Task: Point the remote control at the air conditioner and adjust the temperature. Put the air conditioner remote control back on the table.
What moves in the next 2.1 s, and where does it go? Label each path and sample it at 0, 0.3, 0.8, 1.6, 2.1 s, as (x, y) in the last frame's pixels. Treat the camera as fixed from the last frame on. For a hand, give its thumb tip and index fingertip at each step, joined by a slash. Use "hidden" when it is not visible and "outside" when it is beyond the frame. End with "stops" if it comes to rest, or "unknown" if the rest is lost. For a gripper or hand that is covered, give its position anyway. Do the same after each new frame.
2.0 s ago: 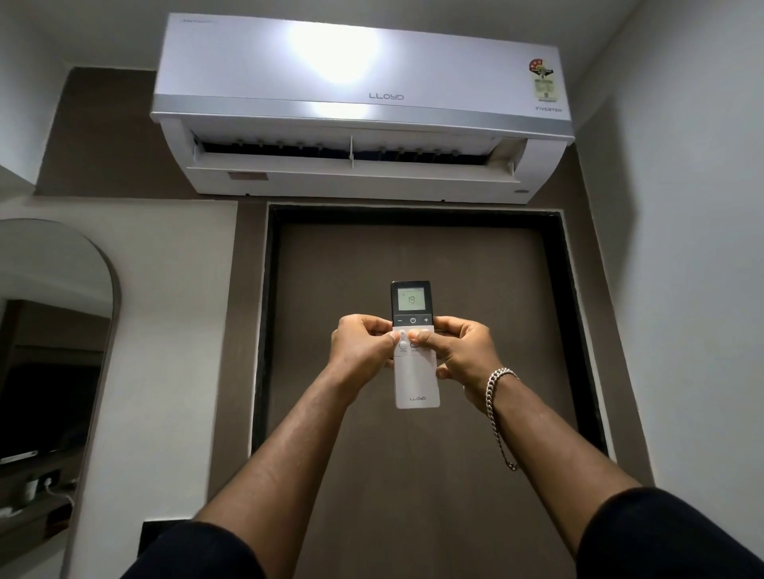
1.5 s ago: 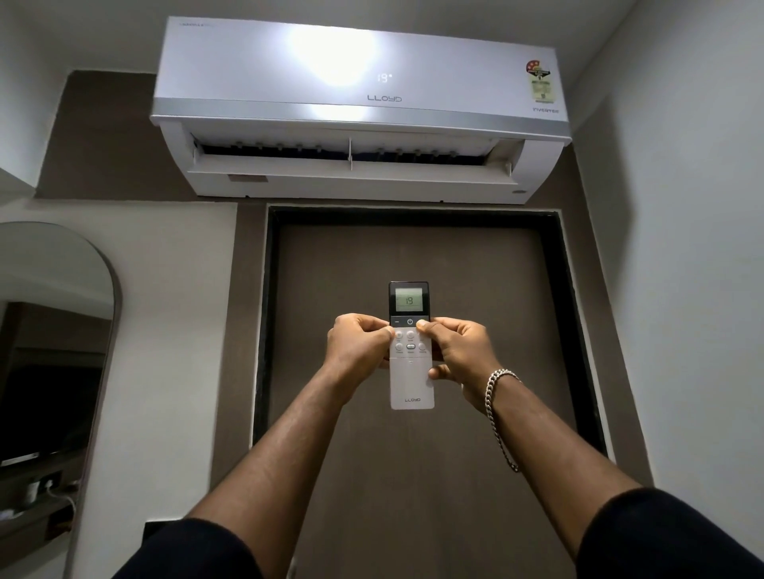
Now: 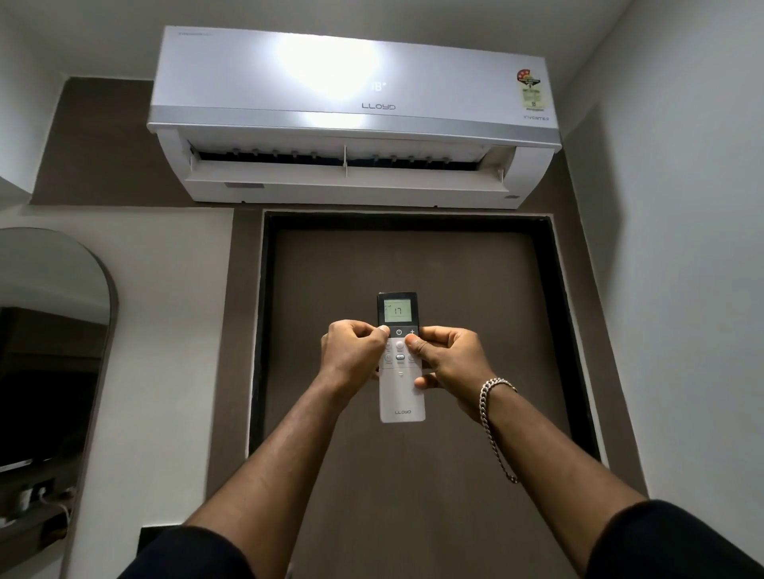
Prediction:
white air conditioner remote control: (400, 357) (402, 355) (415, 353) outside hidden
left hand: (385, 324)/(385, 341) (387, 322)/(388, 341) (401, 323)/(403, 340) outside outside
right hand: (406, 338)/(407, 336) (408, 338)/(410, 335) (423, 336)/(424, 335) outside unknown

